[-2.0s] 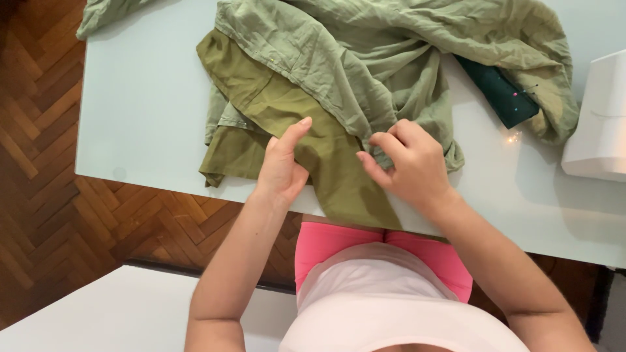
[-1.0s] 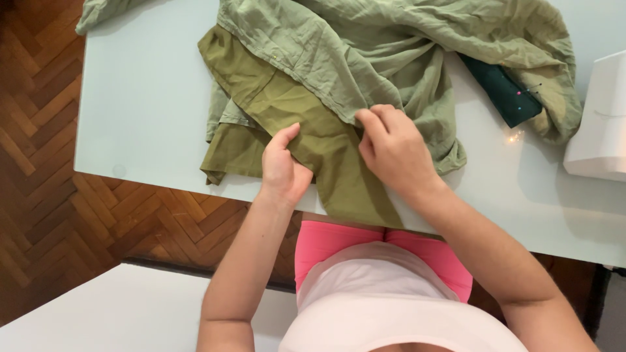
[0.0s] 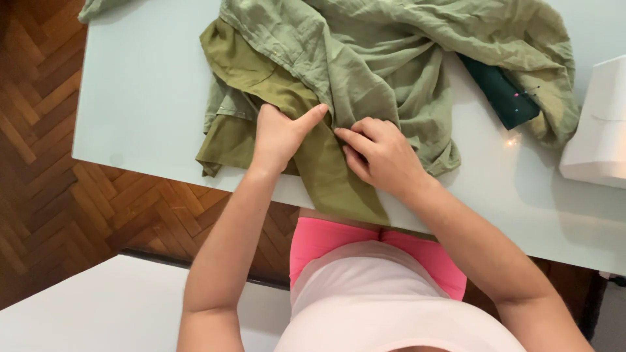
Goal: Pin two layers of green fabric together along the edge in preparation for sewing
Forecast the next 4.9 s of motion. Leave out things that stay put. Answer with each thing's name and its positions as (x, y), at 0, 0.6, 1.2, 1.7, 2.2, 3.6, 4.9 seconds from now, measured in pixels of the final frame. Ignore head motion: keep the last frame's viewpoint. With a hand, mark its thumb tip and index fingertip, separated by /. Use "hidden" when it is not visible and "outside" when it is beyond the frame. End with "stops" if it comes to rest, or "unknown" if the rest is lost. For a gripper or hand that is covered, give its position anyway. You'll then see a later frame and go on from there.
blue-headed sewing pin: (516, 110) (516, 110) (516, 110) (532, 107) (335, 110) (323, 115) (328, 125)
left hand: (328, 108)/(306, 100) (322, 110)/(307, 97) (318, 107)/(307, 99) (315, 109)/(308, 108) (318, 114)/(305, 105) (315, 113)/(305, 105) (295, 104)/(288, 97)
right hand: (345, 145)/(338, 132) (348, 146)/(342, 134) (521, 118)/(534, 108) (541, 115)/(536, 110) (340, 115)/(343, 112) (327, 119)/(327, 121) (332, 129)/(333, 128)

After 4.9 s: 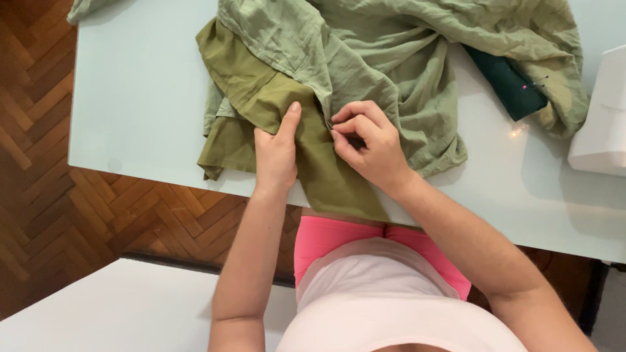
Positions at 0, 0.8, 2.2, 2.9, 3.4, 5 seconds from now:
light green shirt: (379, 55) (385, 53) (376, 42) (365, 44) (364, 43) (342, 20)
olive green fabric strip: (305, 119) (306, 114) (267, 114) (256, 109) (253, 108) (260, 99)
blue-headed sewing pin: (331, 125) (354, 120) hidden hidden hidden hidden
left hand: (296, 104)/(287, 96) (307, 124)/(298, 120) (181, 17)/(204, 5) (149, 22)/(177, 3) (146, 22)/(176, 1) outside
right hand: (335, 129)/(336, 128) (357, 121)/(362, 125) (333, 123)/(331, 129) (537, 69)/(532, 73) (508, 68)/(515, 70) (316, 121)/(315, 108)

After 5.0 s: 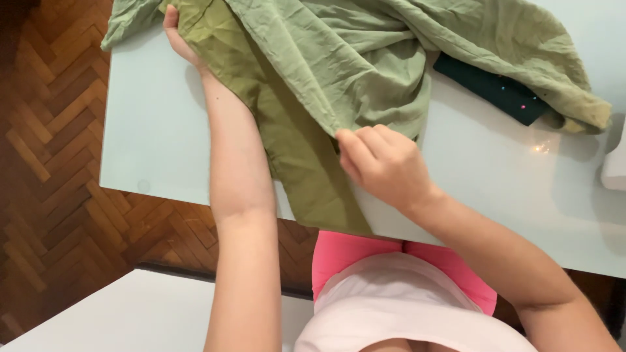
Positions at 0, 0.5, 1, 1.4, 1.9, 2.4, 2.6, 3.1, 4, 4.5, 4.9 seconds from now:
light green shirt: (367, 44) (365, 42) (367, 46) (368, 49) (371, 56) (372, 62) (374, 61) (371, 58) (372, 61) (367, 68) (365, 67)
pink-headed sewing pin: (523, 107) (523, 107) (523, 107) (523, 107) (523, 107) (523, 107) (523, 107) (523, 107) (512, 104) (507, 114) (329, 141)
right hand: (345, 146)/(343, 134) (339, 139)/(341, 131) (327, 155)/(329, 144) (323, 162)/(329, 144) (335, 154)/(331, 147) (342, 148)/(336, 143) (344, 149)/(339, 145) (338, 158)/(337, 153) (520, 105)/(518, 102) (505, 110)/(509, 116) (331, 144)/(335, 143)

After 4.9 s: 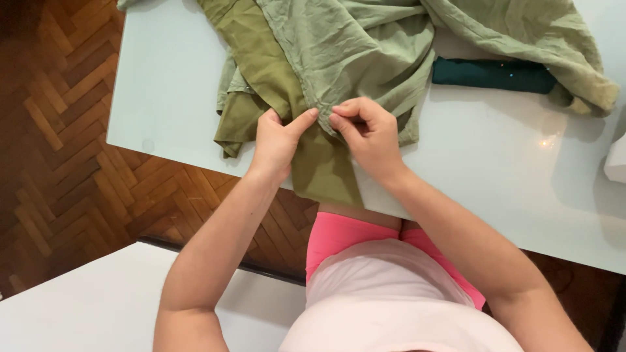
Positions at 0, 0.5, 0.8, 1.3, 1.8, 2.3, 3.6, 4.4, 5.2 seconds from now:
pink-headed sewing pin: (331, 111) (343, 109) (334, 117) (330, 124) (326, 120) (322, 124) (314, 119) (319, 125) (318, 124)
left hand: (316, 111)/(308, 106) (300, 109)/(295, 104) (297, 111)/(292, 105) (301, 125)/(299, 109) (319, 111)/(309, 104) (314, 114)/(307, 110) (305, 110)/(300, 106) (311, 110)/(309, 112) (309, 106)/(304, 102)
right hand: (332, 115)/(336, 114) (348, 111)/(349, 110) (341, 116)/(343, 115) (342, 117)/(342, 117) (330, 124)/(332, 122) (326, 124)/(326, 127) stops

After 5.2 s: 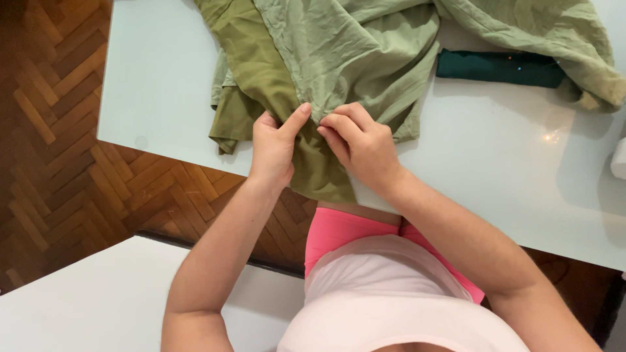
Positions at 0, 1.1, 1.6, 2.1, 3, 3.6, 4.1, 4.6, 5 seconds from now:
light green shirt: (372, 35) outside outside outside (367, 26) (369, 33) (365, 42) stops
olive green fabric strip: (278, 94) (328, 44) (377, 37) (291, 57) (273, 109) (273, 113) (273, 113) (268, 114) (272, 108)
right hand: (323, 124)/(323, 124) (354, 112)/(361, 113) (402, 59)/(407, 67) (410, 111)/(410, 112) (366, 120)/(378, 104) (390, 109)/(392, 108) (398, 133)/(382, 136) (377, 157)/(381, 145) (394, 134)/(393, 126)

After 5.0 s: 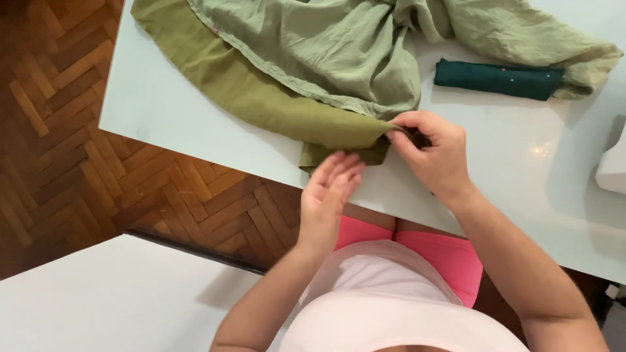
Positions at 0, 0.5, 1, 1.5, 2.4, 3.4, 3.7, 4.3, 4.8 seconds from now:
light green shirt: (370, 41) (372, 44) (373, 41) (378, 42) (373, 55) stops
olive green fabric strip: (274, 103) (275, 111) (280, 106) (275, 109) (276, 115) (280, 118) (285, 118) (285, 117) (280, 115)
small sewing pin: hidden hidden hidden hidden hidden (411, 120) (372, 126) (364, 135) (366, 137)
left hand: (343, 176)/(343, 154) (354, 148)/(334, 133) (362, 145)/(339, 129) (348, 156)/(335, 133) (360, 128)/(340, 123) (361, 132)/(345, 122) (366, 133)/(341, 122) (361, 135)/(344, 128) (350, 127)/(340, 125)
right hand: (391, 132)/(391, 124) (396, 131)/(393, 126) (396, 124)/(388, 118) (395, 135)/(385, 131) (445, 121)/(439, 115) (420, 116)/(422, 119) (378, 127)/(378, 127) (374, 136)/(371, 138) (377, 140)/(370, 139)

